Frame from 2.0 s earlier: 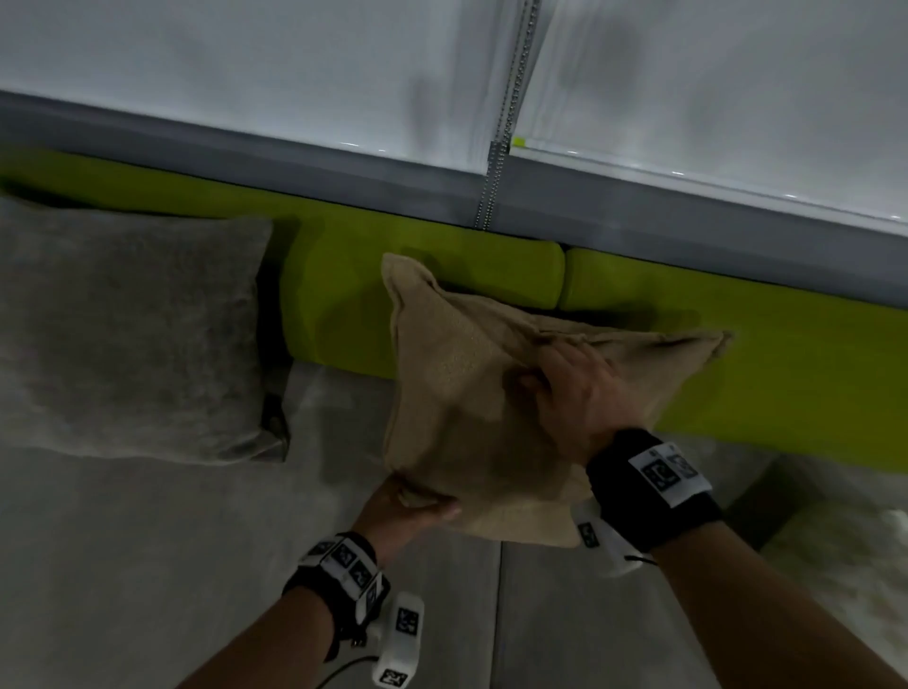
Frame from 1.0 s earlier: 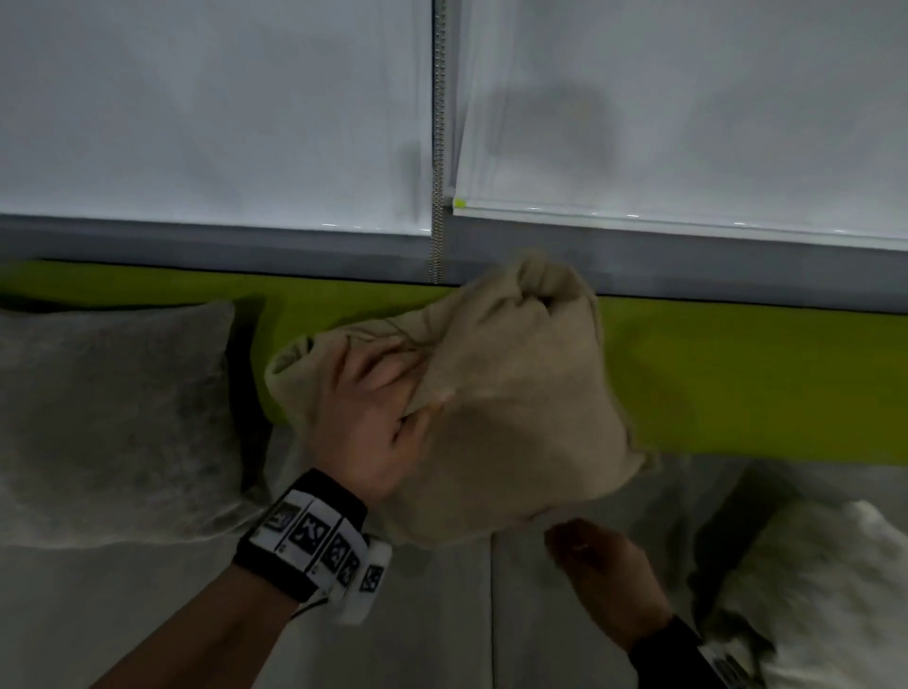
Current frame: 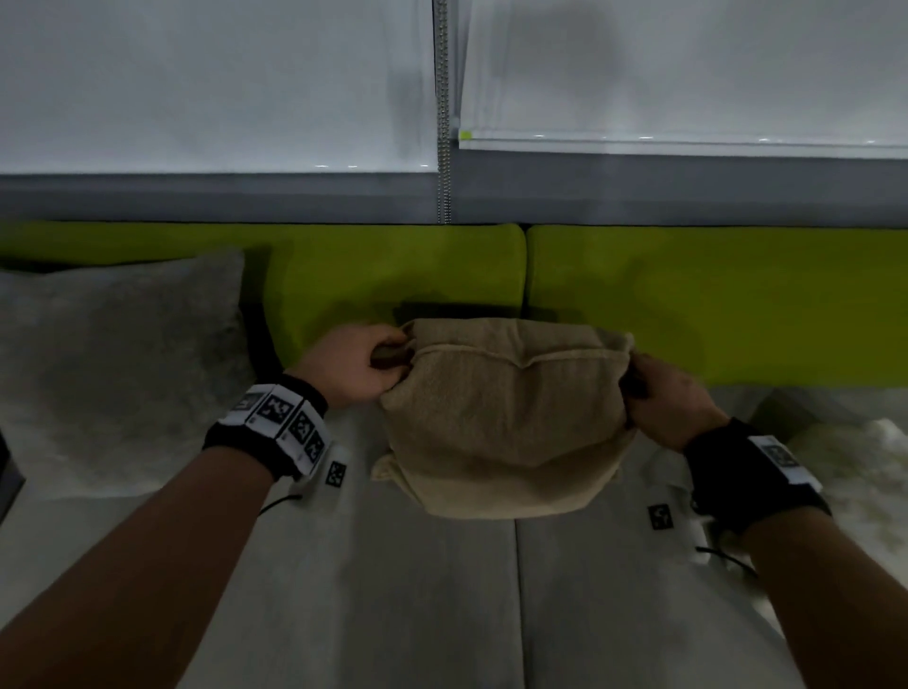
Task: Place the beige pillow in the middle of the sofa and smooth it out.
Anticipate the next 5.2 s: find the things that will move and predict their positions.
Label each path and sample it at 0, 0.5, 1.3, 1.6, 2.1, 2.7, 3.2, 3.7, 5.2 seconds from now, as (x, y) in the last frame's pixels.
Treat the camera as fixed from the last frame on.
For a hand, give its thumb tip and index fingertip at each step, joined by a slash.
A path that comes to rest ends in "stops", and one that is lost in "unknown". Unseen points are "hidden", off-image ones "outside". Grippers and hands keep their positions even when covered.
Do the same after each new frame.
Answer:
plain beige pillow: (508, 415) (506, 402) (505, 399) (501, 373) (499, 386) (503, 395) (501, 391) (503, 387) (505, 395)
left hand: (409, 371)/(409, 346) (339, 304)/(342, 309) (442, 330)/(440, 296) (489, 388)/(488, 335) (420, 304)/(390, 266) (342, 290)/(351, 289) (363, 320)/(374, 312) (346, 311)/(358, 313) (361, 281)/(364, 274)
right hand: (608, 387)/(607, 379) (719, 310)/(707, 332) (602, 371)/(593, 333) (518, 382)/(523, 324) (610, 295)/(629, 265) (677, 312)/(669, 315) (660, 319)/(653, 333) (697, 305)/(693, 320) (683, 322)/(661, 317)

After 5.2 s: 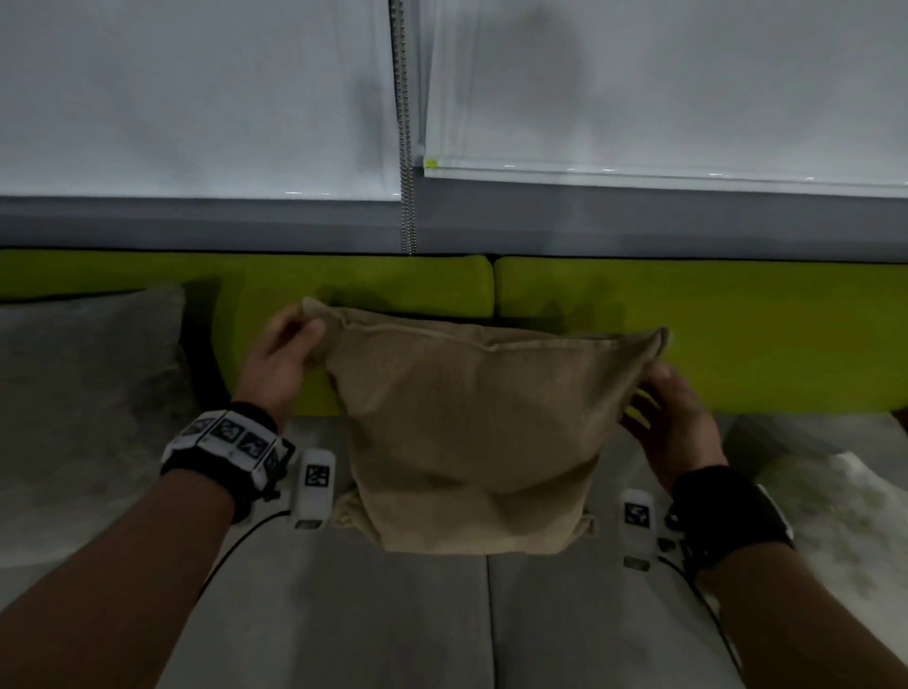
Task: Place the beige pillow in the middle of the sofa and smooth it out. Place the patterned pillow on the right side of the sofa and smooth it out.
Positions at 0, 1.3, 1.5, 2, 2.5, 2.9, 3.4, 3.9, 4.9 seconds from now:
plain beige pillow: (475, 430) (454, 411) (448, 415) (467, 423) stops
cream floral patterned pillow: (844, 547) (844, 547) (844, 547) (844, 547) (844, 547) outside outside outside outside
left hand: (317, 320)/(320, 311) (398, 451)/(353, 389) (397, 461)/(364, 404) (431, 558)/(417, 560) (900, 553)/(814, 481) (901, 542)/(764, 492) outside/(898, 429) outside (809, 406)/(794, 381)
right hand: (654, 364)/(631, 356) (543, 443)/(585, 391) (546, 448)/(587, 400) (622, 530)/(634, 497) outside outside outside outside outside

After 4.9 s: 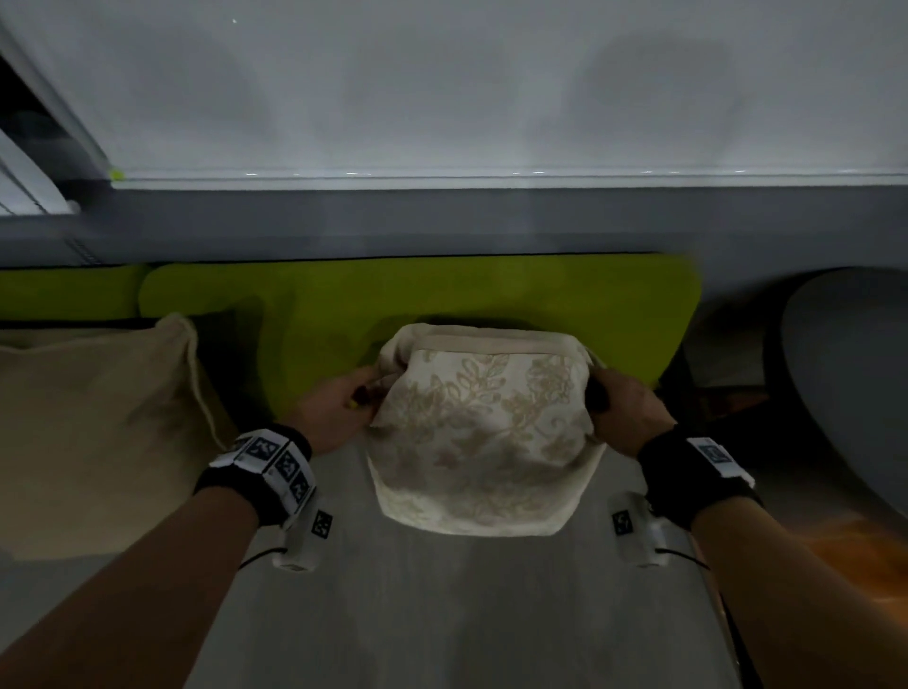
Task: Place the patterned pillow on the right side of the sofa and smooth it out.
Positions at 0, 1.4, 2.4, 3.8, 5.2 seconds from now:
cream floral patterned pillow: (482, 429) (476, 403) (447, 403) (470, 417) (458, 406)
left hand: (385, 401)/(393, 376) (287, 303)/(303, 314) (370, 370)/(366, 353) (333, 389)/(339, 381) (324, 361)/(309, 348)
right hand: (575, 391)/(578, 386) (653, 306)/(656, 310) (500, 407)/(498, 371) (618, 369)/(612, 393) (625, 364)/(656, 344)

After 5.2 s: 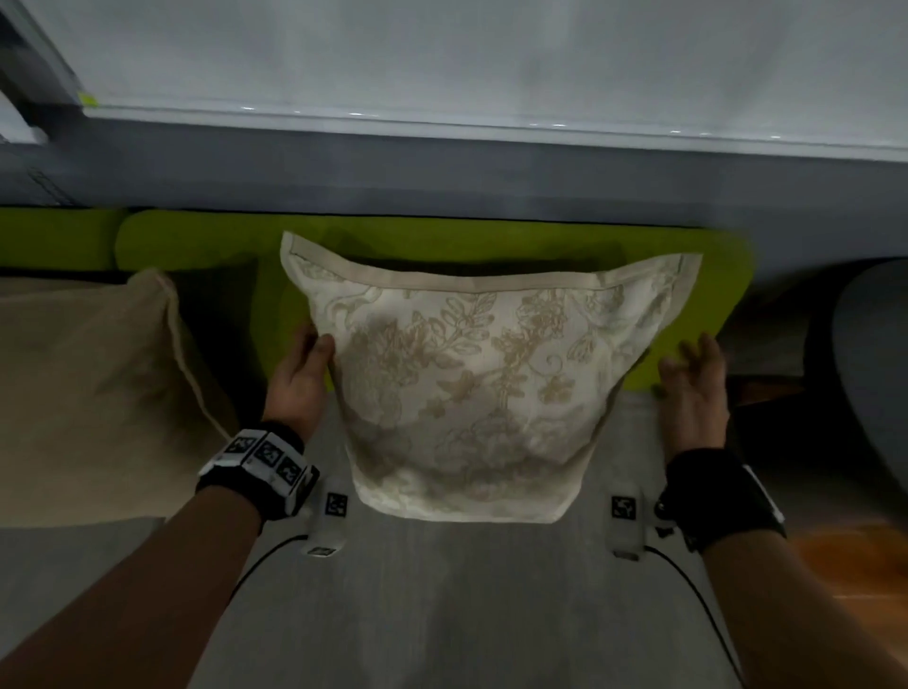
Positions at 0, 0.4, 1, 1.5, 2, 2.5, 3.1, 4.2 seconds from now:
cream floral patterned pillow: (471, 388) (472, 387) (458, 392) (422, 360) (510, 340) (505, 438) (504, 445) (475, 456)
left hand: (325, 333)/(308, 316) (311, 320)/(309, 337) (366, 493)/(368, 501) (380, 495)/(383, 475) (351, 321)/(356, 311) (573, 445)/(549, 415) (394, 354)/(398, 348) (362, 405)/(380, 378)
right hand: (666, 356)/(701, 334) (632, 360)/(633, 371) (435, 389)/(447, 351) (541, 349)/(546, 354) (625, 435)/(615, 439) (658, 467)/(661, 461) (642, 409)/(633, 402) (593, 411)/(594, 393)

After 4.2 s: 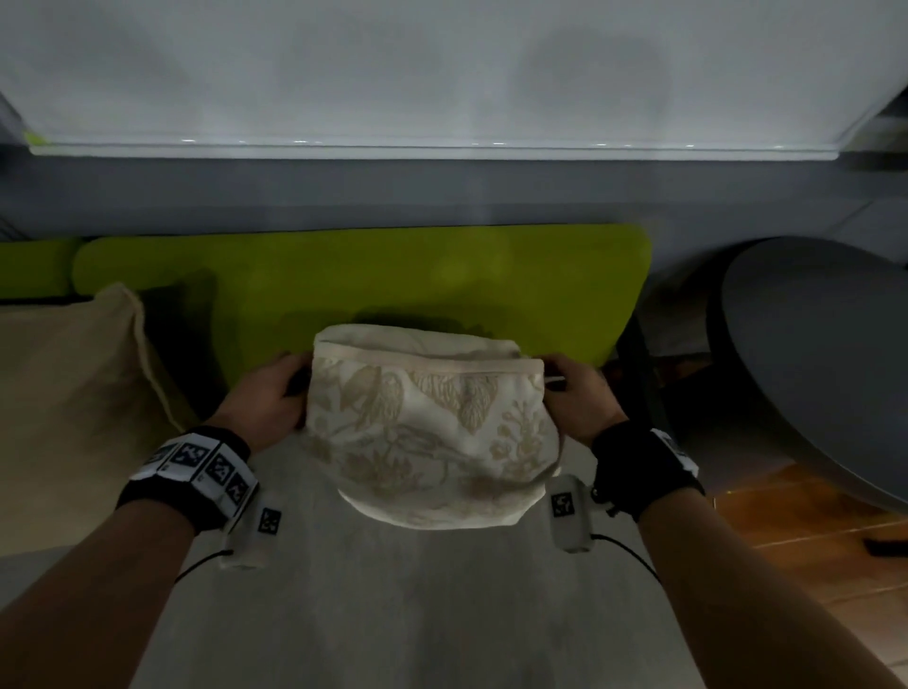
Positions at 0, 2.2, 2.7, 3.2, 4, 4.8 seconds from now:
cream floral patterned pillow: (430, 426) (461, 354) (439, 373) (454, 368) stops
left hand: (325, 390)/(339, 365) (432, 356)/(409, 305) unknown
right hand: (527, 378)/(528, 364) (562, 305)/(573, 276) (562, 377)/(554, 366) (590, 336)/(585, 319) (543, 347)/(552, 308) (609, 307)/(615, 298)

